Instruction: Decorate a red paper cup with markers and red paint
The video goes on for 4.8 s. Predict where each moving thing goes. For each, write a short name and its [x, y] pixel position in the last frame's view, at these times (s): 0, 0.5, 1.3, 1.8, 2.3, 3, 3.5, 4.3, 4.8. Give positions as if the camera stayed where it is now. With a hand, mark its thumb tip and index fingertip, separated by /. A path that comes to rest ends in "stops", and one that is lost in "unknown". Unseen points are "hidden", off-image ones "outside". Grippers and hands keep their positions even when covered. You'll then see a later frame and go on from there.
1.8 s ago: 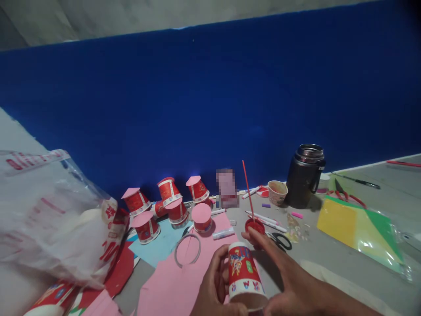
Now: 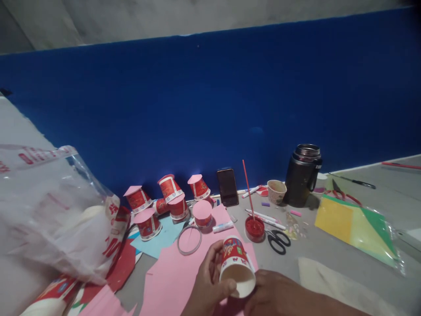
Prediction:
left hand: [232, 285]/[227, 242] [230, 283]/[227, 243] [230, 270]/[224, 241] [230, 271]/[225, 241] [229, 272]/[225, 241] [228, 278]/[225, 243] [230, 283]/[228, 244] [230, 291]/[232, 247] [227, 290]/[232, 247]

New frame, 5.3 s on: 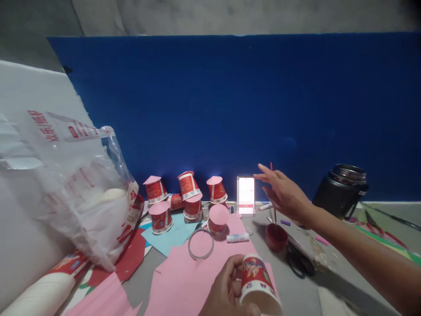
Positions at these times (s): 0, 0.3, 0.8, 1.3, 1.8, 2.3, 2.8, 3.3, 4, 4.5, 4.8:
red printed paper cup: [258, 284] [255, 281] [263, 285] [265, 286] [267, 265] [271, 265] [266, 267] [267, 271] [332, 234] [321, 237] [324, 240]
left hand: outside/[251, 264] [261, 311]/[243, 254] outside/[252, 257] outside/[245, 247] [265, 296]/outside [259, 287]/[258, 309] [264, 294]/[257, 307] [258, 289]/[257, 295] [262, 291]/[262, 300] [265, 296]/[263, 305] [256, 290]/[252, 296]
right hand: [265, 189]/[254, 166] [282, 264]/[275, 204] outside/[263, 234] outside/[266, 234] [275, 298]/[284, 231] [278, 285]/[291, 245] [273, 286]/[284, 250] [293, 284]/[278, 238] [329, 232]/[329, 218] [320, 235]/[319, 221] [352, 223]/[344, 221]

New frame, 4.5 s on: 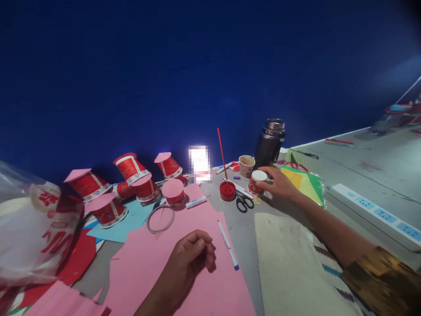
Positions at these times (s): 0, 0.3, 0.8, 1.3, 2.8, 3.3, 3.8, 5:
white marker with blue end: [228, 244] [228, 244] [228, 244] [227, 251] [243, 220] [243, 222] [246, 215] [247, 216]
large pink paper sheet: [204, 281] [204, 281] [204, 281] [204, 281] outside outside [204, 313] outside
left hand: [207, 240]/[210, 245] [200, 238]/[201, 243] [219, 263]/[219, 267] [204, 244]/[203, 252] [168, 283]/[153, 278] [166, 264]/[153, 275] [166, 249]/[150, 262] [186, 281]/[180, 255]
right hand: [256, 181]/[257, 172] [274, 166]/[271, 167] [260, 187]/[264, 196] [229, 250]/[227, 251] [237, 218]/[229, 216] [236, 221]/[227, 219] [237, 215]/[230, 211] [236, 220]/[233, 213]

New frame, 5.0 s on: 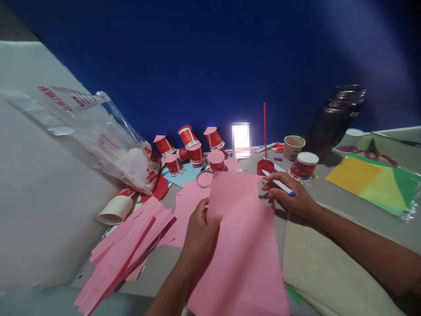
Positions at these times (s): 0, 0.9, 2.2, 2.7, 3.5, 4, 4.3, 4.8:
white marker with blue end: [279, 183] [268, 198] [264, 198] [280, 194] [293, 189] [361, 185] [372, 187] outside
large pink paper sheet: [241, 241] [226, 217] stops
left hand: [220, 216]/[216, 201] [189, 194]/[182, 193] [207, 202]/[212, 195] [242, 274]/[250, 241] [248, 297]/[255, 248] [245, 243]/[252, 239] [241, 241]/[254, 235] [243, 239]/[255, 230]
right hand: [267, 189]/[266, 184] [262, 206]/[261, 204] [262, 205]/[257, 203] [264, 208]/[258, 200] [281, 197]/[271, 195] [354, 190]/[351, 184] [367, 195]/[364, 189] outside

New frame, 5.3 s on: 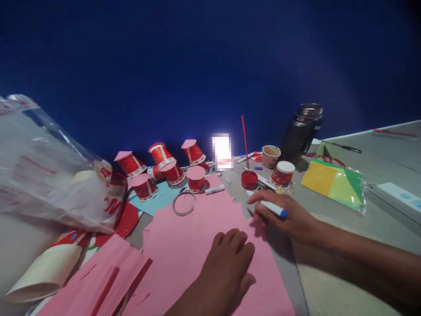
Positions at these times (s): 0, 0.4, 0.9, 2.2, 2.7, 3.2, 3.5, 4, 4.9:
white marker with blue end: [267, 205] [249, 220] [250, 225] [248, 229] [242, 228] [242, 218] stops
metal ring: [184, 204] [184, 204] [185, 203] [219, 212] [220, 208] stops
left hand: [254, 284]/[251, 267] [247, 265]/[245, 261] [184, 212]/[189, 214] [215, 222]/[221, 222] [226, 229]/[226, 231] [318, 272]/[331, 265] [341, 209]/[330, 191] [335, 202]/[320, 190] [336, 202]/[319, 187]
right hand: [254, 207]/[248, 210] [244, 229]/[237, 224] [243, 233]/[239, 230] [255, 242]/[242, 235] [266, 250]/[248, 232] [365, 205]/[366, 200] [355, 199]/[357, 193] [332, 169]/[331, 165] unknown

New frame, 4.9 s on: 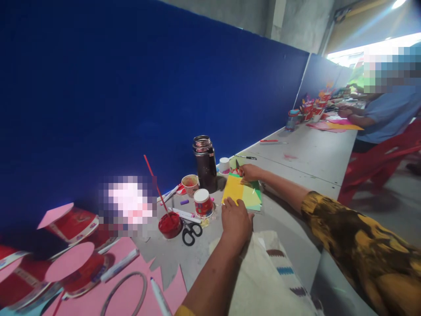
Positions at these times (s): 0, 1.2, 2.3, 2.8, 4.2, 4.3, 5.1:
white marker with blue end: [160, 298] [160, 298] [160, 298] [160, 298] outside outside [179, 293]
large pink paper sheet: [135, 305] [135, 305] [135, 305] outside outside outside outside
yellow paper sheet: hidden [244, 169] outside [170, 238] [142, 278] stops
left hand: [251, 214]/[239, 204] [251, 214]/[238, 202] outside outside outside outside outside

